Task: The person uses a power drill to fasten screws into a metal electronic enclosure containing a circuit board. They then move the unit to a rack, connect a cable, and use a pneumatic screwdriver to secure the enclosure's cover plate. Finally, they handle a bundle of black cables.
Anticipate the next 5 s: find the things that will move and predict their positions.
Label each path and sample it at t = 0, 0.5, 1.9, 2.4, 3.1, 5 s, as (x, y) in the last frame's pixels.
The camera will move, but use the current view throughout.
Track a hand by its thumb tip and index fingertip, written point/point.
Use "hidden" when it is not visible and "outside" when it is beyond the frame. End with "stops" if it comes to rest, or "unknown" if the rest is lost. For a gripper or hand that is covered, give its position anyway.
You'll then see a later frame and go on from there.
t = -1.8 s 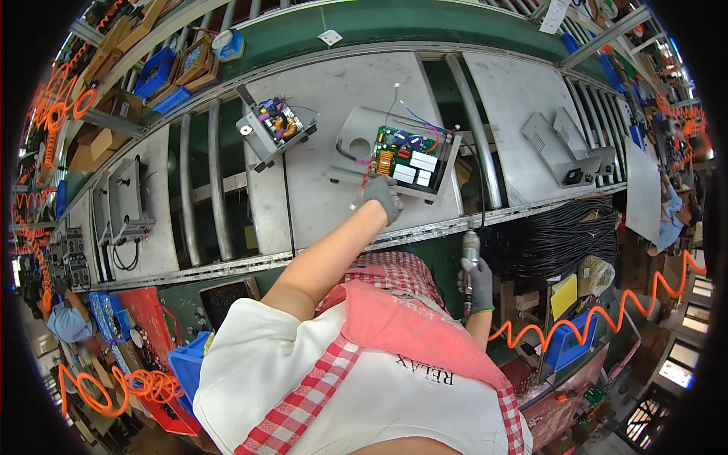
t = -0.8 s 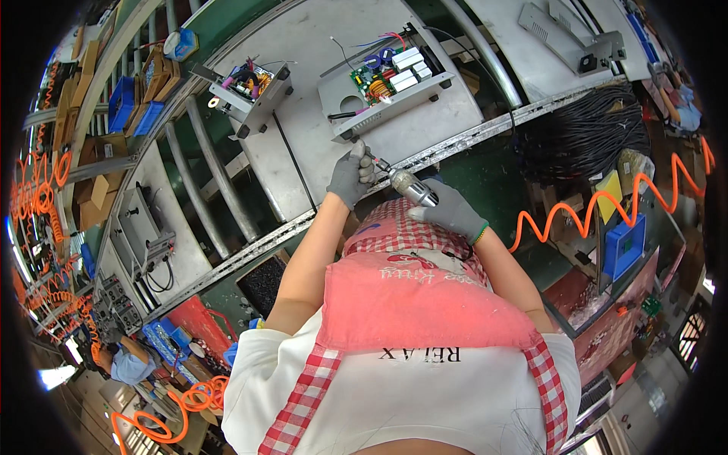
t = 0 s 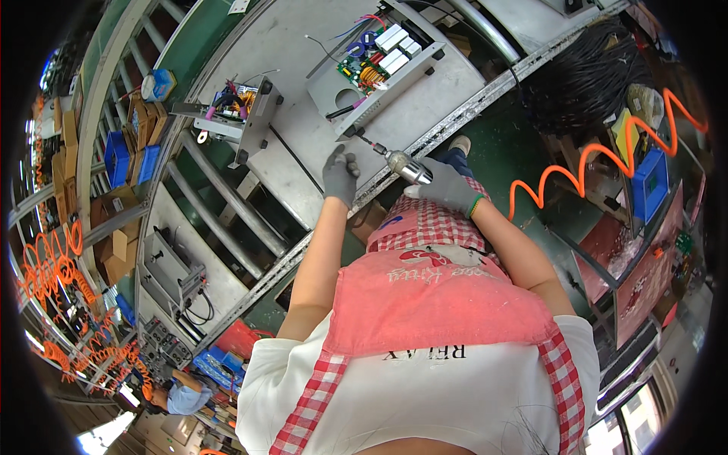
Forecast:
silver pneumatic screwdriver: (407, 167) (406, 165) (465, 158) (488, 136) (498, 122) (463, 102)
left hand: (343, 150)/(346, 143) (345, 134)/(345, 137) (395, 121)/(399, 115) (416, 98)/(422, 97) (432, 86)/(433, 83) (392, 34)/(381, 30)
right hand: (410, 193)/(416, 171) (404, 189)/(411, 170) (466, 187)/(467, 161) (493, 165)/(489, 144) (503, 148)/(500, 133) (463, 122)/(463, 111)

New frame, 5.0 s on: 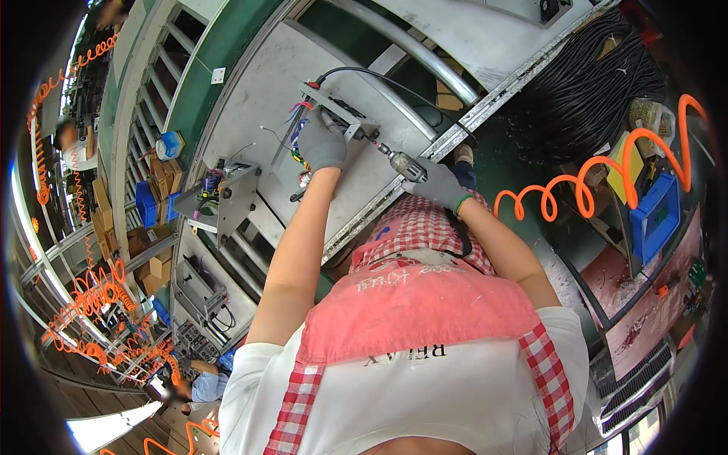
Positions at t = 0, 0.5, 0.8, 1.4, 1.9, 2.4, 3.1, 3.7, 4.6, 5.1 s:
silver pneumatic screwdriver: (406, 166) (406, 166) (474, 122) (415, 146) (369, 166) stops
grey metal chassis with circuit board: (324, 134) (318, 135) (316, 141) (290, 155) (259, 192) stops
grey front panel with orange knob: hidden hidden hidden hidden (340, 418) (360, 395) (333, 408) (267, 385) (201, 197) (189, 219)
grey front panel with orange knob: hidden hidden hidden hidden (374, 405) (374, 405) (374, 405) (375, 399) (347, 420) (277, 366)
left hand: (326, 114)/(318, 109) (310, 118)/(305, 114) (326, 171)/(311, 176) (367, 132)/(365, 129) (302, 345)/(306, 342) (368, 386)/(374, 401) (349, 409)/(351, 405) (381, 392)/(380, 396) (349, 422)/(347, 423) (293, 401)/(281, 406)
right hand: (406, 187)/(414, 169) (408, 187)/(412, 170) (466, 149)/(476, 129) (391, 176)/(381, 162) (377, 173)/(367, 162) (303, 264)/(298, 261) (304, 379)/(294, 379) (279, 355)/(255, 346) (192, 171)/(198, 166) (193, 205)/(191, 175)

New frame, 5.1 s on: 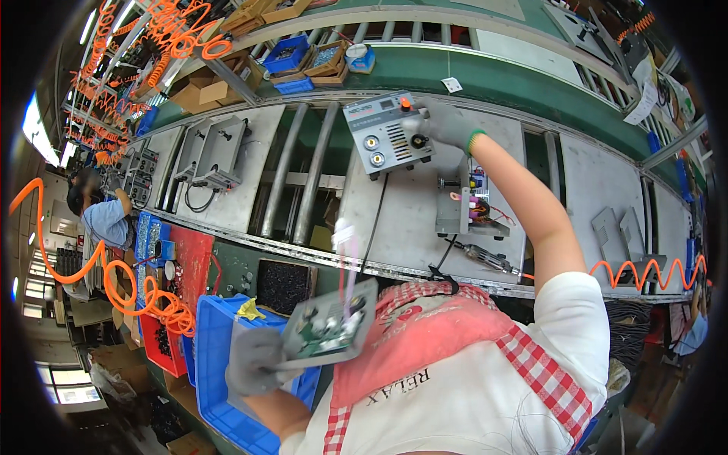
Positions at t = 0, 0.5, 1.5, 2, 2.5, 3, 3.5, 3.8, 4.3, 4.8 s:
silver pneumatic screwdriver: (487, 258) (487, 258) (487, 258) (487, 258) (487, 258) (487, 258) (486, 251) (532, 260) (502, 255) (290, 279)
grey metal chassis with circuit board: (390, 148) (390, 148) (390, 148) (387, 146) (369, 152) (373, 199) (364, 201) stops
grey front panel with orange knob: (389, 133) (389, 132) (389, 132) (385, 132) (367, 137) (358, 190) stops
grey front panel with orange knob: (330, 325) (474, 214) (469, 187) stops
left hand: (300, 372)/(276, 366) (420, 179)/(433, 176) (361, 182)/(357, 181) (364, 147)/(368, 144) (338, 154)/(344, 147) (321, 210)/(325, 196) (306, 224)/(313, 217) (317, 257)/(319, 246) (351, 232)/(365, 242) (327, 229)/(344, 233)
right hand: (408, 134)/(418, 116) (520, 221)/(506, 178) (505, 109)/(518, 93) (408, 126)/(412, 138) (476, 140)/(474, 133) (503, 267)/(489, 275) (481, 235)/(475, 240) (526, 252)/(537, 251) (565, 240)/(562, 192) (393, 266)/(382, 204)

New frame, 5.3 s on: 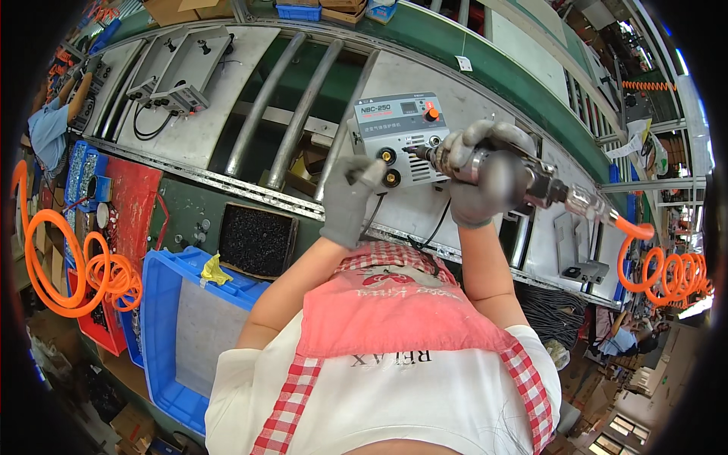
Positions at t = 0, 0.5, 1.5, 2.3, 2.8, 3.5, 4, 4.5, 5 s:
silver pneumatic screwdriver: (503, 175) (478, 141) (546, 184) (612, 248) (616, 197) (610, 157) (598, 143) (604, 183) (563, 239)
left hand: (379, 164)/(371, 165) (371, 149)/(385, 150) (330, 149)/(333, 139) (482, 171)/(493, 178) (484, 182)/(470, 163) (473, 164)/(478, 172) (470, 160)/(471, 167) (498, 192)/(485, 159) (514, 260)/(517, 233)
right hand: (496, 164)/(501, 126) (448, 136)/(463, 110) (537, 161)/(542, 115) (590, 250)/(598, 211) (576, 200)/(584, 178) (562, 189)/(568, 166) (547, 173)/(552, 156) (562, 180)/(581, 161) (529, 241)/(548, 226)

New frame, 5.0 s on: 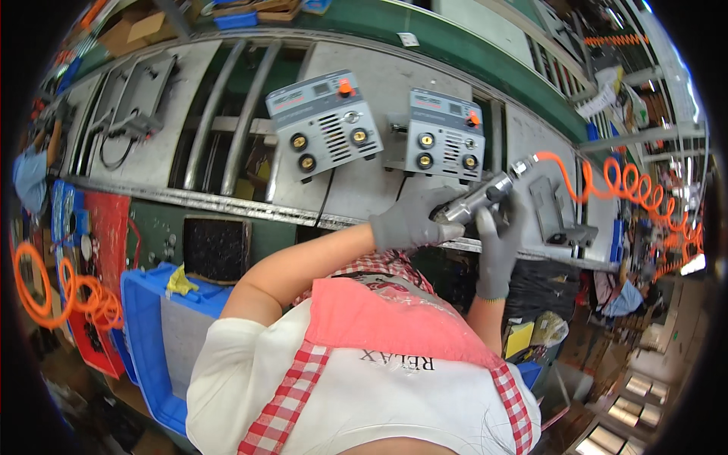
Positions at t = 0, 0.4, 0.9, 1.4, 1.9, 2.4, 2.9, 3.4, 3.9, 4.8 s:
silver pneumatic screwdriver: (478, 200) (441, 250) (377, 235) (371, 242) (354, 259) (341, 254) (344, 255) (340, 241) stops
left hand: (460, 234)/(464, 204) (394, 232)/(390, 249) (216, 234)/(206, 220) (207, 233)/(208, 232) (228, 220)/(234, 209) (277, 192)/(287, 201) (291, 195)/(301, 197) (278, 135)/(296, 121) stops
right hand: (478, 211)/(500, 191) (439, 283)/(434, 259) (393, 246)/(377, 238) (391, 258)/(369, 239) (377, 277)/(350, 253) (348, 277)/(348, 267) (345, 278)/(348, 269) (337, 263)/(341, 254) (335, 264)/(345, 251) (342, 258)/(339, 250)

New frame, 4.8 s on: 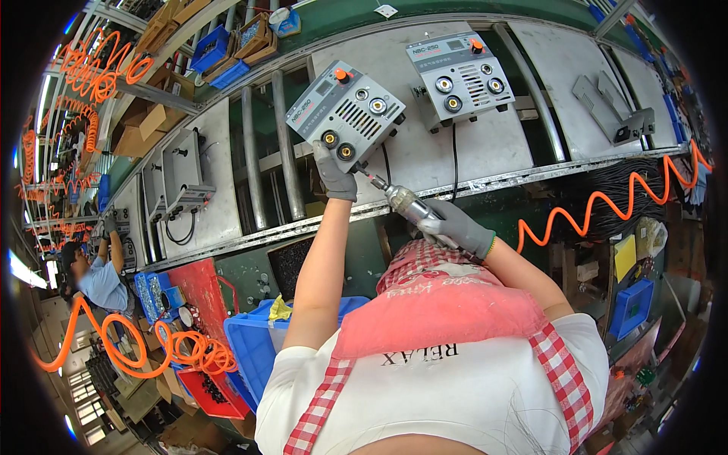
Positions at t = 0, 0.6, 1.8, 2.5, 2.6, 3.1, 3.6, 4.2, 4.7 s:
silver pneumatic screwdriver: (414, 210) (445, 214) (448, 176) (439, 171) (439, 169) (455, 177) (486, 194) (483, 199) (482, 185)
left hand: (312, 140)/(321, 123) (371, 177)/(378, 169) (384, 70)/(377, 80) (387, 73)/(365, 88) (387, 73)/(365, 87) (344, 44)/(351, 43) (423, 118)/(426, 134) (435, 128)/(437, 140) (421, 118)/(422, 124)
right hand: (419, 227)/(417, 222) (452, 235)/(452, 225) (453, 199)/(454, 191) (441, 191)/(444, 186) (441, 188)/(443, 187) (459, 204)/(459, 190) (490, 227)/(485, 203) (487, 226)/(481, 209) (482, 210)/(478, 197)

